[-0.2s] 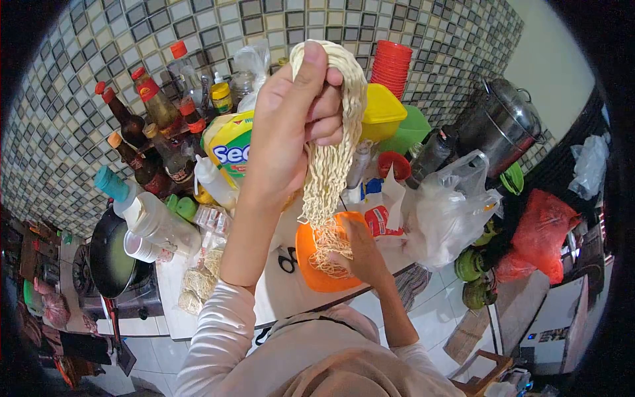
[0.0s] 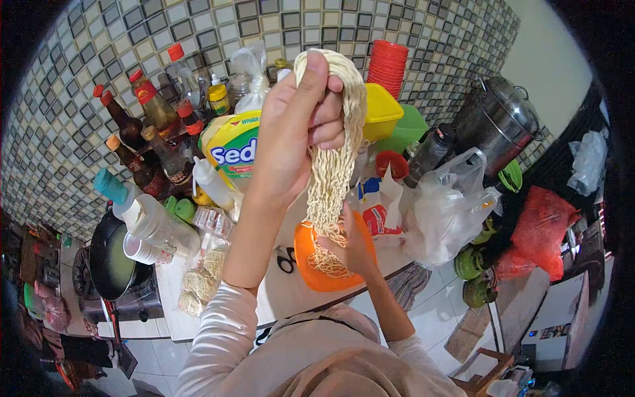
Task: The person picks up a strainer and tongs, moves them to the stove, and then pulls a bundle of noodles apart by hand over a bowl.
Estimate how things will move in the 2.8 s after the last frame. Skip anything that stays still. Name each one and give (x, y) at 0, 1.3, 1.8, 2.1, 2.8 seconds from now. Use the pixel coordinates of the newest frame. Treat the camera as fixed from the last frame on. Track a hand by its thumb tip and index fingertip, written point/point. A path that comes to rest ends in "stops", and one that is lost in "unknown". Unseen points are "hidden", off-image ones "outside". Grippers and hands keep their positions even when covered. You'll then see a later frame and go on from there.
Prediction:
bundle of pale yellow noodles: (337, 139) (337, 182) (329, 172) (326, 191) (348, 199)
left hand: (310, 53)/(336, 90) (345, 109)/(343, 144) (300, 106)/(316, 118) (326, 150)/(344, 156) (338, 220)/(349, 205)
right hand: (320, 236)/(333, 204) (328, 249)/(332, 209) (346, 233)/(338, 228) (346, 245)/(347, 225) (363, 219)/(352, 200)

